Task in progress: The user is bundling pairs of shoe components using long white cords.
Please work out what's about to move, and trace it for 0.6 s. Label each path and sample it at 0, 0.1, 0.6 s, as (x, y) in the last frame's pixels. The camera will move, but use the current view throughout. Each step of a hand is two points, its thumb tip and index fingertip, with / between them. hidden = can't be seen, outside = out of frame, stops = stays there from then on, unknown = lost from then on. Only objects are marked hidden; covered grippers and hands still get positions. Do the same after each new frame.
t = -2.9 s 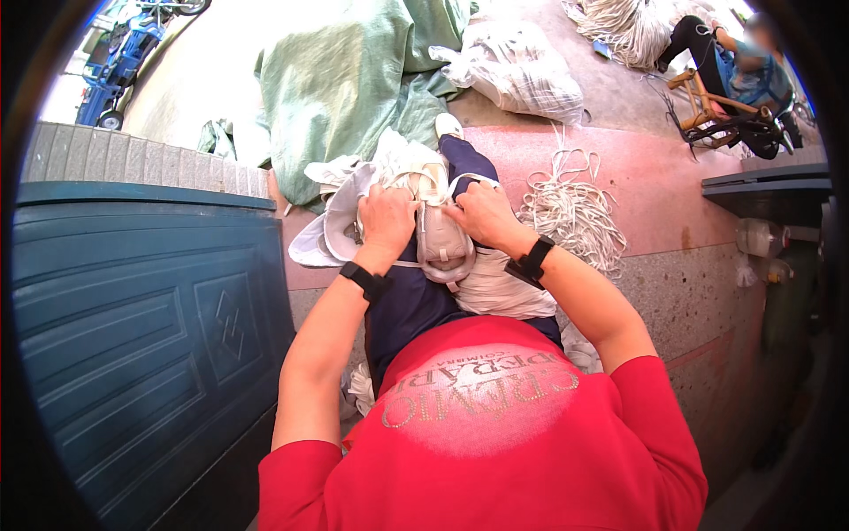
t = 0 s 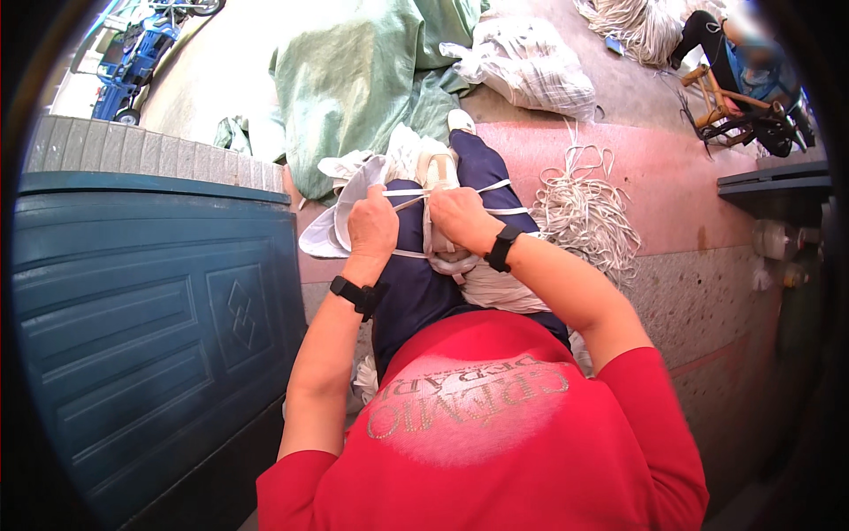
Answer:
left hand: (381, 198)/(379, 190) (380, 198)/(378, 190) (462, 184)/(453, 183)

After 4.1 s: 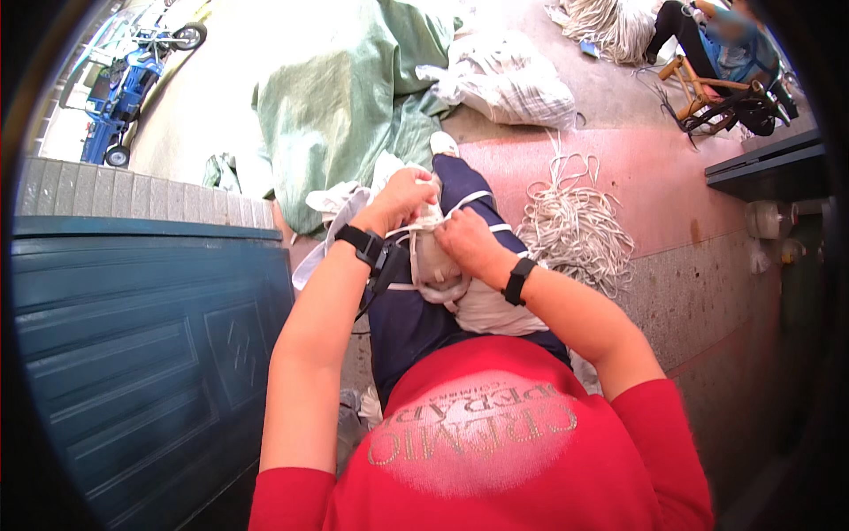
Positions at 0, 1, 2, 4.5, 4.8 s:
white shoelace: (424, 223) (449, 229) hidden hidden (425, 241)
left hand: (440, 195)/(435, 179) (413, 212)/(412, 208) (432, 248)/(435, 244) (438, 216)/(439, 208) (253, 157)/(250, 178)
right hand: (446, 241)/(448, 239) (798, 131)/(800, 139) (467, 248)/(471, 230) unknown

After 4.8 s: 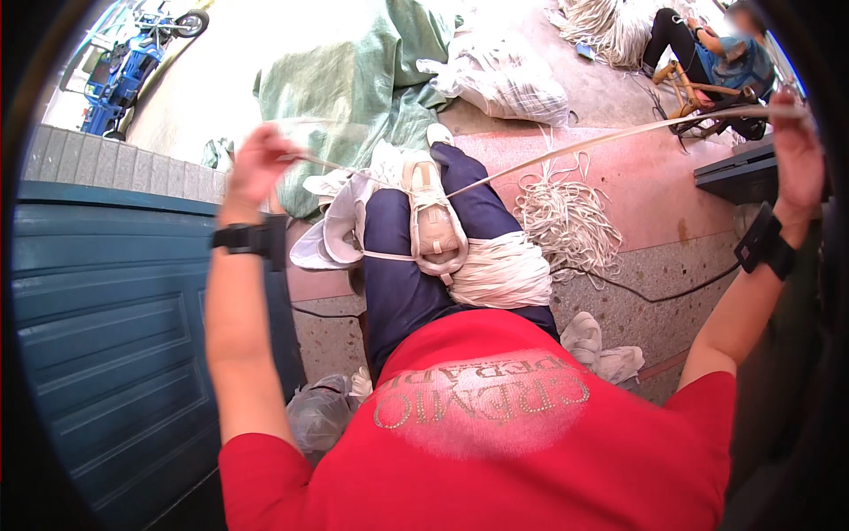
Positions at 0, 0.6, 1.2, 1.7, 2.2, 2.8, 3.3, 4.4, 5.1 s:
white shoelace: (432, 200) (427, 210) (425, 207) (428, 206) (430, 209) (432, 187) (455, 208) (434, 201) (437, 210)
left hand: (269, 126)/(265, 145) (349, 196)/(352, 203) (398, 230)/(401, 229) (409, 217)/(404, 214) (413, 227)/(410, 216) (428, 192)/(422, 188) (417, 185)/(420, 178) (409, 198)/(412, 192) (413, 190)/(419, 203)

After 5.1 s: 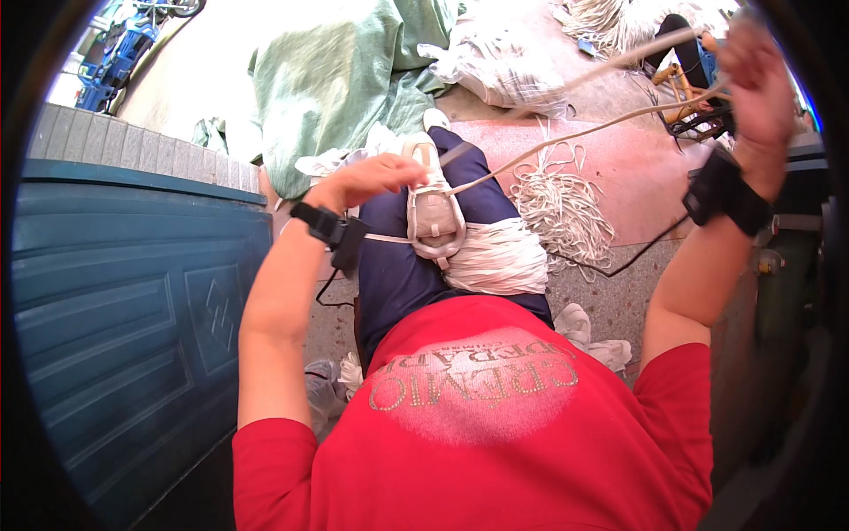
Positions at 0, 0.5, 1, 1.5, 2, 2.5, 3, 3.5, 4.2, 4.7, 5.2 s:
white shoelace: (443, 190) (416, 190) (427, 190) (421, 194) (417, 195) (428, 187) (431, 191) (431, 192) (430, 190) (425, 179) (433, 185)
left hand: (414, 170)/(419, 184) (178, 153)/(182, 163) (416, 186)/(420, 175) (422, 204)/(417, 201) (390, 201)/(386, 207) (415, 197)/(414, 179) (415, 201)/(412, 207) (422, 201)/(423, 206) (421, 200)/(414, 199) (430, 195)/(421, 194) (428, 193)/(424, 192)
right hand: (726, 26)/(727, 34) (452, 202)/(451, 200) (445, 197)/(447, 198) (436, 197)/(430, 189) (439, 207)/(439, 195) (445, 176)/(439, 187) (450, 177)/(442, 186) (449, 182)/(445, 193) (438, 185)/(438, 196) (417, 156)/(412, 144) (444, 199)/(440, 184)

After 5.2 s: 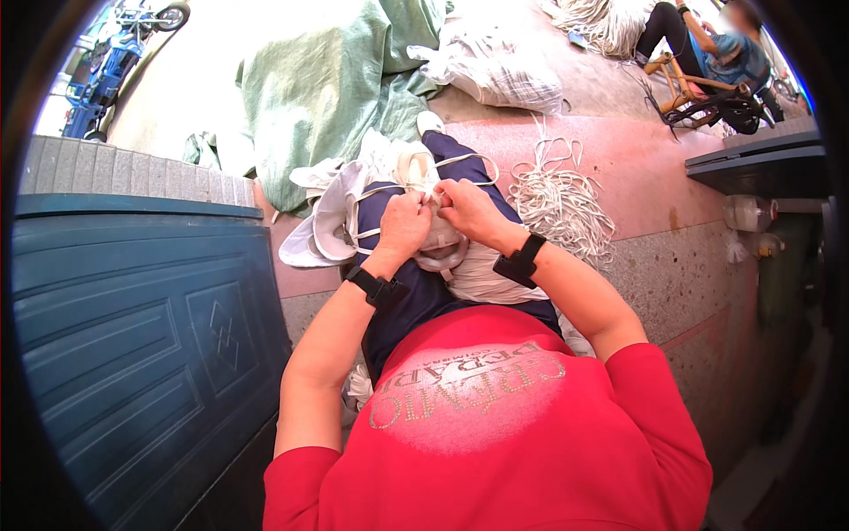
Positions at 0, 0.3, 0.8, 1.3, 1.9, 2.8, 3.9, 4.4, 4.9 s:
white shoelace: (432, 195) (431, 200) (432, 209) (429, 207) (427, 208) (433, 203) (512, 197) (414, 209) (403, 211)
left hand: (427, 204)/(423, 203) (415, 198)/(416, 197) (160, 244)/(162, 240) (399, 221)/(399, 217) (398, 226)/(396, 225) (408, 194)/(404, 189) (455, 179)/(448, 153) (397, 211)/(398, 183) (384, 217)/(379, 217)
right hand: (444, 210)/(440, 194) (456, 208)/(449, 197) (667, 217)/(666, 217) (463, 226)/(462, 227) (465, 208)/(461, 200) (456, 214)/(460, 212) (770, 76)/(754, 64) (430, 225)/(428, 222) (421, 201)/(438, 213)

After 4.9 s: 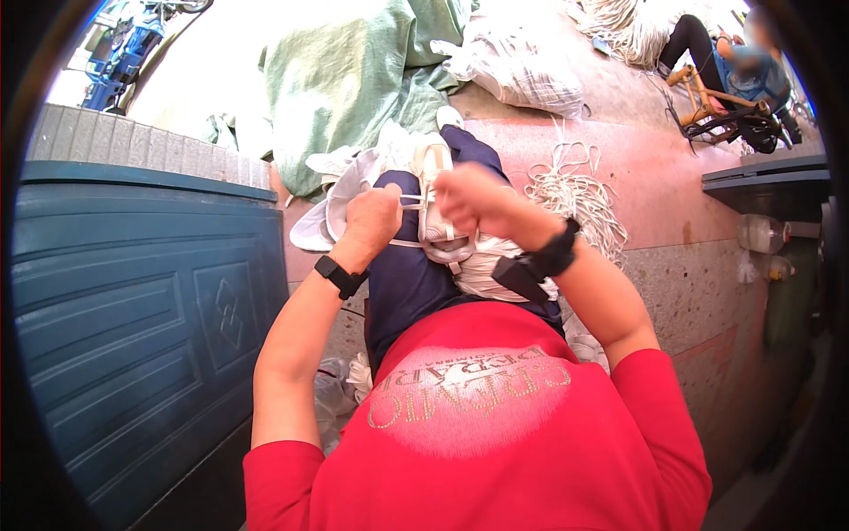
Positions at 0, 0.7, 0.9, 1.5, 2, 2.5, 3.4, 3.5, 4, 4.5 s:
white shoelace: (417, 199) (484, 152) (450, 140) (448, 201) (445, 201) (442, 199) (444, 196) (445, 195) (445, 199) (449, 189)
left hand: (397, 204)/(392, 204) (468, 207)/(475, 182) (414, 148)/(426, 151) (244, 135)/(256, 148) (237, 118)/(250, 135) (411, 221)/(413, 225) (414, 213)/(411, 216) (420, 214)/(415, 217) (420, 218)/(415, 212) (431, 190)/(428, 190)
right hand: (435, 189)/(451, 202) outside (648, 10)/(622, 4) (484, 218)/(480, 217) (481, 205)/(482, 202) (479, 211)/(476, 203) (475, 206)/(483, 207) (475, 206)/(482, 207) (476, 208)/(483, 209) (476, 211)/(472, 207)

